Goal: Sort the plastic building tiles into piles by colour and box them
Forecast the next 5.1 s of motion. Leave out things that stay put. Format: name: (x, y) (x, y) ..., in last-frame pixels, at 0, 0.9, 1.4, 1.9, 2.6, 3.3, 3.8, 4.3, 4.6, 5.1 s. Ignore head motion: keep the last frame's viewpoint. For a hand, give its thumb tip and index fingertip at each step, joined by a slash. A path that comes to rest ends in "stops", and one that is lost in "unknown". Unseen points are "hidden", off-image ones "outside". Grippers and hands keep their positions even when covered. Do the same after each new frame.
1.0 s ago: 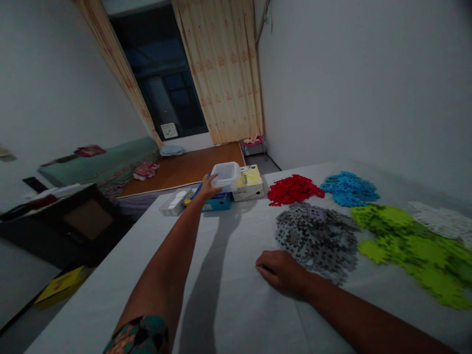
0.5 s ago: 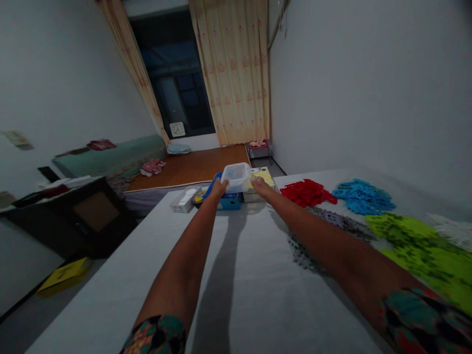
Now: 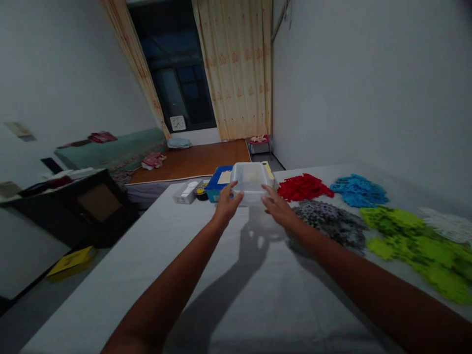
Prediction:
clear plastic container: (249, 186) (265, 252) (272, 249) stops
clear plastic lid: (249, 177) (237, 239) (219, 243) stops
handful of lime green tiles: hidden hidden hidden hidden hidden hidden hidden (382, 215) (389, 209) (341, 182)
left hand: (243, 201)/(238, 190) (230, 254)/(229, 232) (211, 258)/(194, 247) (213, 255)/(203, 235) (234, 256)/(234, 242) (240, 269)/(242, 258) (243, 276)/(247, 264) (245, 278)/(248, 264) (246, 279)/(249, 263) (249, 281)/(253, 266)
right hand: (261, 198)/(261, 186) (255, 289)/(245, 248) (302, 286)/(289, 260) (394, 225)/(404, 205) (379, 228)/(380, 205) (379, 228)/(376, 206) (383, 228)/(379, 208) (387, 224)/(382, 206) (389, 217)/(386, 199) (335, 193)/(332, 174)

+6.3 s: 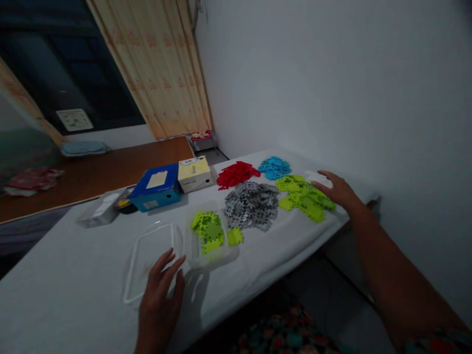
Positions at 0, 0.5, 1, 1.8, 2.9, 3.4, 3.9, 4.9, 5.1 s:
handful of lime green tiles: hidden (313, 206) (308, 205) (307, 183) (203, 233) stops
left hand: (181, 275)/(185, 259) (189, 263)/(193, 251) (188, 263)/(194, 251) (185, 267)/(191, 255) (183, 278)/(187, 259) (181, 265)/(184, 250) (173, 254)/(177, 242) (176, 252)/(180, 242) (177, 243)/(181, 233)
right hand: (310, 184)/(313, 173) (292, 206)/(297, 191) (295, 203)/(298, 190) (303, 186)/(307, 175) (201, 241)/(192, 238) (249, 187)/(244, 181) unknown

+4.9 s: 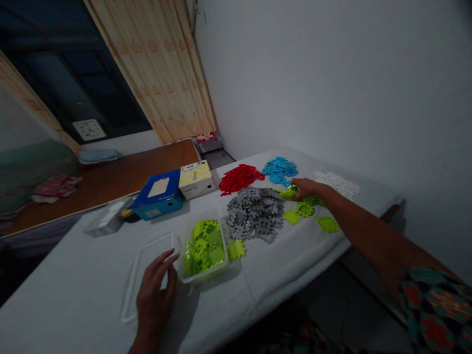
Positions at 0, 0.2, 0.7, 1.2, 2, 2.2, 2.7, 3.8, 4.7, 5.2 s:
handful of lime green tiles: (293, 191) (295, 192) (292, 186) (290, 165) (202, 235) (202, 238) hidden hidden hidden hidden
handful of lime green tiles: hidden hidden hidden hidden (319, 207) (319, 207) hidden hidden (206, 238) hidden
left hand: (175, 267)/(180, 255) (176, 257)/(181, 245) (175, 229)/(177, 220) (182, 225)/(185, 219) (192, 233)/(198, 229) (189, 233)/(195, 227) (189, 229)/(193, 223) (187, 230)/(192, 224) (183, 230)/(193, 225) (183, 228)/(191, 224)
right hand: (297, 200)/(292, 187) (297, 200)/(290, 186) (296, 196)/(289, 186) (287, 171)/(286, 164) (206, 237)/(200, 234) (212, 230)/(206, 228) unknown

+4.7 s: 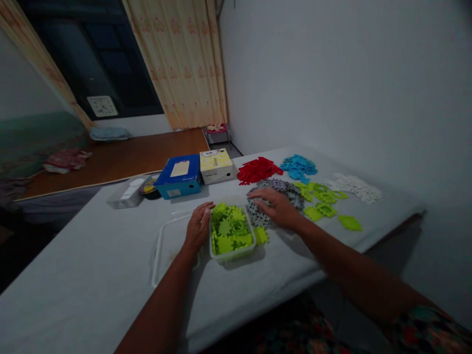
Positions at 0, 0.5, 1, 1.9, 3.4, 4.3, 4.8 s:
handful of lime green tiles: (307, 191) (307, 191) (305, 189) (300, 172) (228, 217) hidden hidden
right hand: (259, 203)/(251, 199) (343, 189)/(335, 184) (307, 199)/(296, 181) (300, 172)/(296, 169) (315, 198)/(315, 182) (317, 192)/(316, 189) (322, 193)/(313, 184)

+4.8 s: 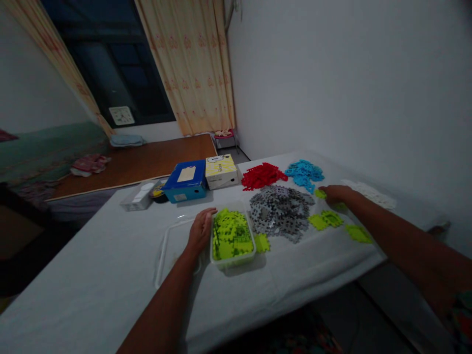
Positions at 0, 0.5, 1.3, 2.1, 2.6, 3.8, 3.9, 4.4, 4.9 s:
handful of lime green tiles: (322, 194) (298, 201) (237, 218) hidden hidden hidden hidden hidden hidden
small bunch of lime green tiles: (358, 234) (358, 234) (358, 234) (358, 234) (358, 226) (225, 211) (227, 207) (229, 213) (229, 213)
left hand: (209, 215)/(216, 212) (209, 215)/(215, 212) (210, 216)/(218, 212) (221, 225)/(222, 224) (211, 216)/(216, 215) (206, 216)/(214, 211) (209, 217)/(216, 212) (212, 218)/(219, 209) (215, 220)/(226, 227)

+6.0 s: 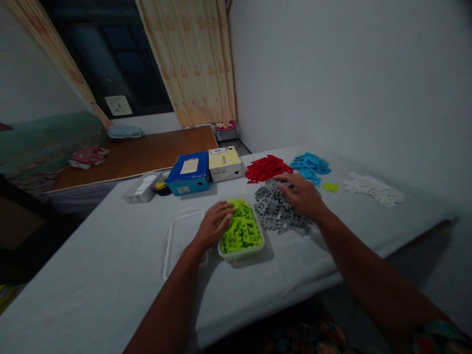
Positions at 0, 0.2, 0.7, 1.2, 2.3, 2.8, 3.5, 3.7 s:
clear plastic lid: (184, 242) (184, 242) (184, 242) (184, 242) (184, 242) (190, 244) (206, 222) (223, 211)
lime green tile: (326, 215) (326, 215) (330, 184) hidden hidden hidden hidden hidden
left hand: (229, 216)/(235, 210) (216, 205)/(223, 200) (212, 205)/(219, 202) (213, 206)/(221, 204) (171, 241)/(176, 235) (163, 249)/(163, 235) (197, 214)/(201, 206) (198, 220)/(200, 209)
right hand: (281, 185)/(275, 181) (319, 200)/(318, 195) (332, 193)/(329, 180) unknown

